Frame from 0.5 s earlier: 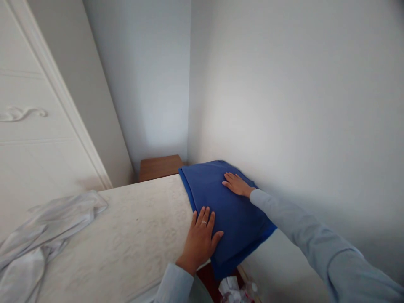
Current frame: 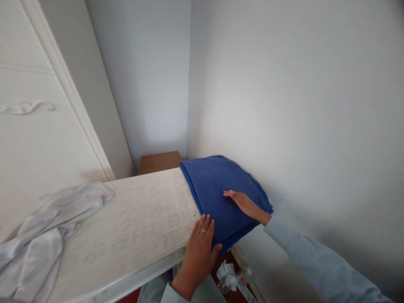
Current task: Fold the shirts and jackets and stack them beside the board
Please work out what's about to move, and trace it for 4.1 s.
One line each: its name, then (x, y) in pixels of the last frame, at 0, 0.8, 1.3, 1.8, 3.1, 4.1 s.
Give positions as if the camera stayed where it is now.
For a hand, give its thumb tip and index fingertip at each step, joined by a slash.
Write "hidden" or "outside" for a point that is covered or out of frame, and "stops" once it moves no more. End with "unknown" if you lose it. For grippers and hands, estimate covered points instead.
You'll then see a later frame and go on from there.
left hand: (217, 241)/(215, 220) (215, 257)/(221, 262) (215, 256)/(220, 255) (211, 257)/(203, 259) (212, 268)/(192, 280) (205, 267)/(191, 281)
right hand: (228, 193)/(221, 196) (218, 246)/(220, 284) (216, 246)/(219, 275) (209, 251)/(216, 276) (209, 263)/(218, 285) (204, 260)/(202, 281)

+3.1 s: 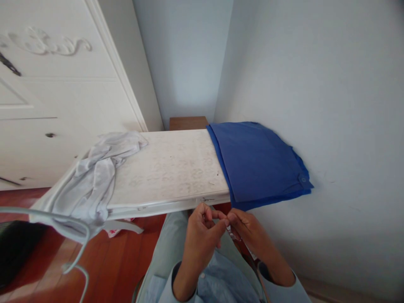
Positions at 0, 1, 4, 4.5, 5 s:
white T-shirt with CHINA print: (93, 175) (93, 175) (78, 186) hidden hidden
left hand: (230, 217)/(209, 220) (224, 215)/(209, 220) (50, 143)/(57, 148) unknown
right hand: (228, 213)/(232, 231) (223, 210)/(217, 224) unknown

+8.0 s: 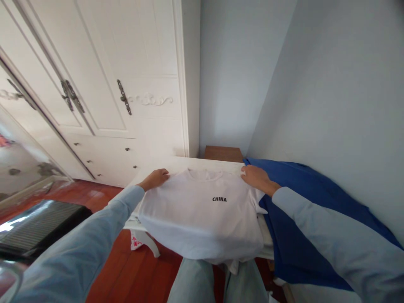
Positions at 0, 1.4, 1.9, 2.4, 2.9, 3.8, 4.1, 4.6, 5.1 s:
left hand: (168, 175)/(169, 175) (174, 212)/(167, 198) (194, 280)/(183, 272) (198, 281)/(206, 261) (200, 278)/(188, 245) (203, 278)/(189, 246) (206, 277)/(191, 244) (207, 276)/(191, 245) (207, 274)/(190, 244)
right hand: (244, 175)/(242, 175) (203, 216)/(199, 214) (208, 279)/(197, 274) (208, 271)/(198, 269) (206, 273)/(199, 280) (208, 273)/(201, 275) (212, 269)/(204, 272) (212, 269)/(207, 270) (214, 263)/(207, 269)

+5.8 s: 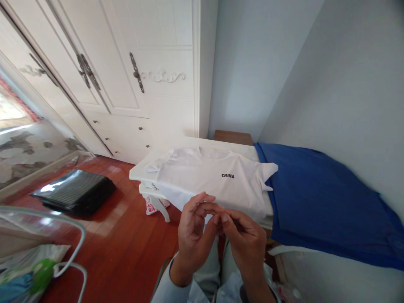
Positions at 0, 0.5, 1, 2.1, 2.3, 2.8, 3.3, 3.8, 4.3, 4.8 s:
white T-shirt with CHINA print: (210, 180) (210, 180) (210, 180) (210, 180) (210, 180) (210, 180) (210, 180) (204, 179) (207, 179) (205, 171)
left hand: (216, 217)/(205, 195) (218, 215)/(209, 195) (225, 215)/(212, 192) (208, 206)/(200, 188) (207, 204)/(199, 187) (176, 182)/(167, 171) (153, 166)/(148, 162) (155, 156)/(147, 157) (152, 150)/(153, 148) (147, 138)/(149, 136)
right hand: (223, 212)/(216, 217) (226, 212)/(218, 213) (232, 209)/(223, 213) (216, 200)/(210, 200) (214, 198)/(209, 199) (240, 186)/(236, 191) (270, 178)/(284, 172) (267, 167)/(272, 173) (276, 158)/(282, 160) (269, 152)/(278, 157)

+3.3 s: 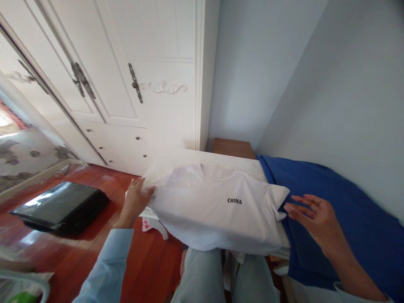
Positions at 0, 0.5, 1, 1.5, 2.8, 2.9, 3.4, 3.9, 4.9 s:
white T-shirt with CHINA print: (215, 207) (211, 206) (215, 206) (212, 195) (215, 199) (215, 197) (213, 195) (214, 197) (210, 200)
left hand: (153, 187)/(147, 181) (155, 176)/(146, 178) (153, 171)/(153, 167) (147, 154)/(148, 151) (199, 165)/(198, 157) (199, 164)/(199, 156) (203, 159)/(202, 152) (209, 168)/(206, 160) (209, 169)/(206, 161)
right hand: (285, 205)/(297, 196) (277, 188)/(283, 194) (286, 178)/(294, 181) (278, 171)/(288, 176) (302, 193)/(312, 198) (300, 189)/(308, 194) (293, 186)/(296, 185) (283, 203)/(288, 189) (224, 168)/(227, 162)

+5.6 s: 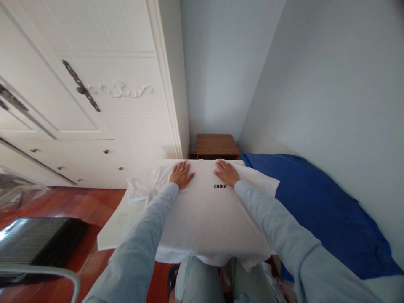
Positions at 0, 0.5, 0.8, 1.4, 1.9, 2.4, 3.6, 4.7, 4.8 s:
left hand: (194, 173)/(189, 164) (191, 171)/(187, 164) (193, 173)/(188, 164) (170, 177)/(169, 169) (156, 181)/(155, 173) (169, 176)/(166, 167) (193, 191)/(191, 179) stops

